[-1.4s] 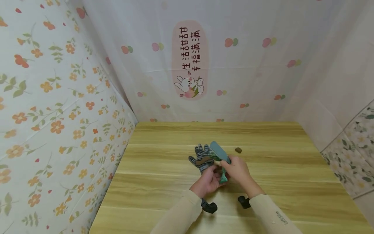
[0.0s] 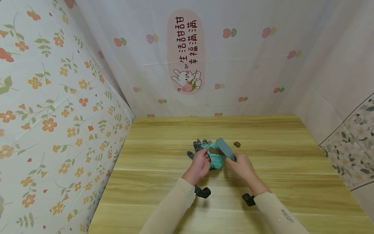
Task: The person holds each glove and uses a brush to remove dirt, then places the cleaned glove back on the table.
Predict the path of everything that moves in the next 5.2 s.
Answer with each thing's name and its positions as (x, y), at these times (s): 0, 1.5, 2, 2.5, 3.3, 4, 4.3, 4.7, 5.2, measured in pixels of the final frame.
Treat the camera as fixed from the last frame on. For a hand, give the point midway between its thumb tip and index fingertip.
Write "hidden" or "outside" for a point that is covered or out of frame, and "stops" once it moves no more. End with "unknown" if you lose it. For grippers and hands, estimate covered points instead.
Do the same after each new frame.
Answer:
blue-gray brush: (226, 150) (217, 150) (217, 150) (218, 147) (213, 149) (215, 151) (219, 151) (219, 148) (214, 146)
left hand: (211, 150) (210, 152) (208, 151) (208, 152) (213, 150) (206, 152) (203, 151) (203, 151) (212, 150)
right hand: (231, 161) (224, 157) (225, 161) (223, 155) (220, 159) (223, 161) (225, 161) (225, 158) (221, 155)

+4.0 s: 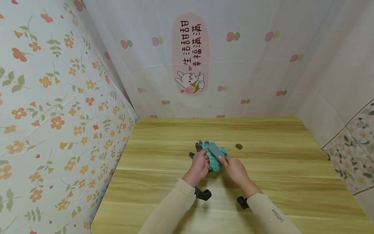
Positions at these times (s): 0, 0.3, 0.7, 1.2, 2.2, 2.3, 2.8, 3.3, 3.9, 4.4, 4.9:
left hand: (208, 152) (205, 152) (206, 152) (214, 151) (215, 152) (214, 152) (210, 152) (210, 151) (209, 151) (214, 149) (217, 150)

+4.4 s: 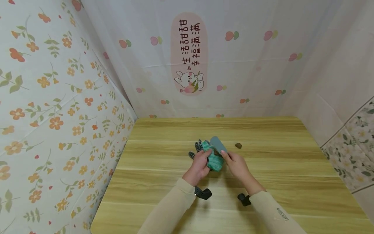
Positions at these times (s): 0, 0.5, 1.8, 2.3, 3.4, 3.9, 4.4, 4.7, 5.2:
right hand: (226, 157) (223, 158) (228, 165) (230, 162) (229, 161) (232, 162) (229, 157) (226, 159) (229, 161)

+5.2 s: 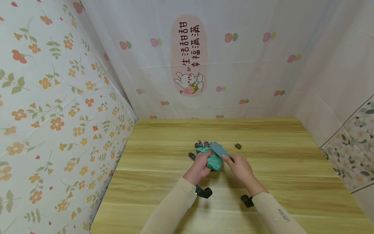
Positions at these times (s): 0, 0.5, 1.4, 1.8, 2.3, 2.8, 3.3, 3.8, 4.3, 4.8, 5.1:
blue-gray brush: (220, 151) (223, 152) (225, 152) (224, 148) (216, 150) (220, 150) (224, 149) (231, 148) (228, 147) (230, 148) (231, 148)
brown clump of dirt: hidden hidden (219, 153) (219, 153) (219, 153) (219, 152) (219, 151) (223, 149) (225, 152) (220, 144) (217, 139)
right hand: (229, 161) (231, 162) (233, 161) (229, 157) (223, 159) (226, 158) (231, 160) (236, 158) stops

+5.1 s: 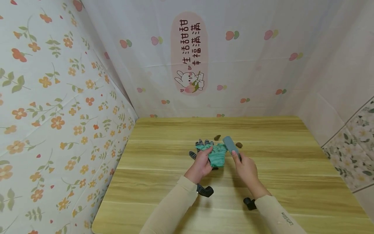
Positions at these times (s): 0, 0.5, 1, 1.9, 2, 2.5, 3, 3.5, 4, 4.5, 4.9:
teal knit glove: (216, 155) (219, 157) (225, 160) (233, 163) (233, 164) (232, 167) stops
dark gray striped glove: (201, 146) (201, 146) (201, 146) (201, 146) (201, 146) (201, 146) (201, 146) (201, 146) (201, 146) (201, 146) (205, 154)
blue-gray brush: (232, 147) (234, 148) (236, 149) (239, 152) (238, 155) (236, 160) (234, 162) (237, 157) (233, 160) (235, 159) (228, 160)
left hand: (214, 147) (213, 152) (224, 154) (243, 160) (242, 161) (233, 166) (228, 163) (217, 164) (199, 160) (197, 159) (200, 159)
right hand: (237, 157) (236, 158) (239, 160) (245, 165) (243, 167) (241, 172) (241, 172) (242, 167) (240, 167) (243, 166) (235, 167)

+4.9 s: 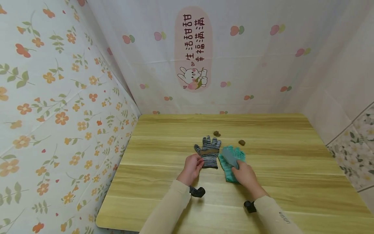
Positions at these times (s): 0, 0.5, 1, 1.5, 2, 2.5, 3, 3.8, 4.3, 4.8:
teal knit glove: (232, 164) (232, 164) (236, 164) (238, 165) (238, 168) (241, 164) stops
blue-gray brush: (230, 158) (229, 159) (234, 160) (236, 161) (233, 155) (216, 149) (207, 145) stops
left hand: (203, 156) (208, 154) (202, 153) (198, 150) (198, 146) (197, 147) (205, 145) (204, 147) (202, 148) (201, 147)
right hand: (238, 164) (237, 165) (242, 166) (244, 166) (239, 165) (220, 156) (212, 149) (210, 156) stops

